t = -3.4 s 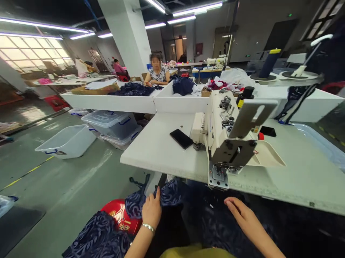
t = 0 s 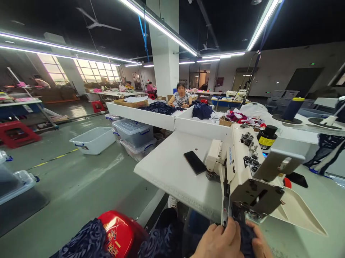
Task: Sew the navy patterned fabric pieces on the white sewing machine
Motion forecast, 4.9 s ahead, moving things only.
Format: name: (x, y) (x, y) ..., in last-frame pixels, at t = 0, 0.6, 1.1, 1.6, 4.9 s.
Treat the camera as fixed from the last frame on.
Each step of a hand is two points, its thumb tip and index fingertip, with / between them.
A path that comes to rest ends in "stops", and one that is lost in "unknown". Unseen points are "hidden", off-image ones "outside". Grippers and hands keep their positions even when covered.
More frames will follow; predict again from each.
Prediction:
navy patterned fabric piece: (244, 235) outside outside outside (167, 241)
left hand: (246, 249)/(237, 226) outside/(224, 231) outside/(230, 257) (239, 245)/(248, 231) outside/(214, 246)

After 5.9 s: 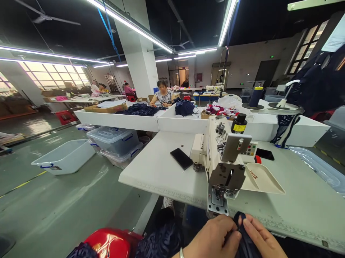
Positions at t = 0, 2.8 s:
navy patterned fabric piece: (244, 240) (231, 246)
left hand: (236, 237)/(237, 241) outside/(229, 249)
right hand: (243, 222)/(238, 221) (235, 239)/outside

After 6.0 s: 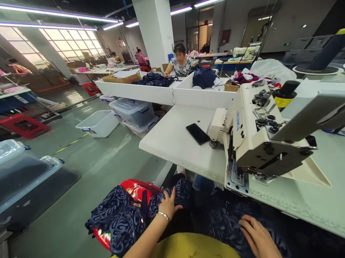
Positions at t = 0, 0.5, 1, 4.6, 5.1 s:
navy patterned fabric piece: (232, 226) (252, 226) (261, 218) (243, 210) (253, 213)
left hand: (181, 207)/(174, 188) (247, 224)/(239, 218) (261, 224)/(257, 209) (238, 193)/(244, 184) (240, 197)/(247, 188)

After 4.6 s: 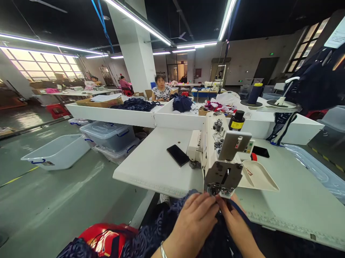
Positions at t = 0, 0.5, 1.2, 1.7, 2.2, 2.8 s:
navy patterned fabric piece: (218, 231) (226, 231) (228, 229) (215, 227) (169, 227) (149, 238)
left hand: (212, 213)/(217, 202) (215, 216)/(221, 206) (215, 216)/(220, 205) (220, 245)/(218, 216) (143, 222)/(151, 200) (174, 240)/(176, 227)

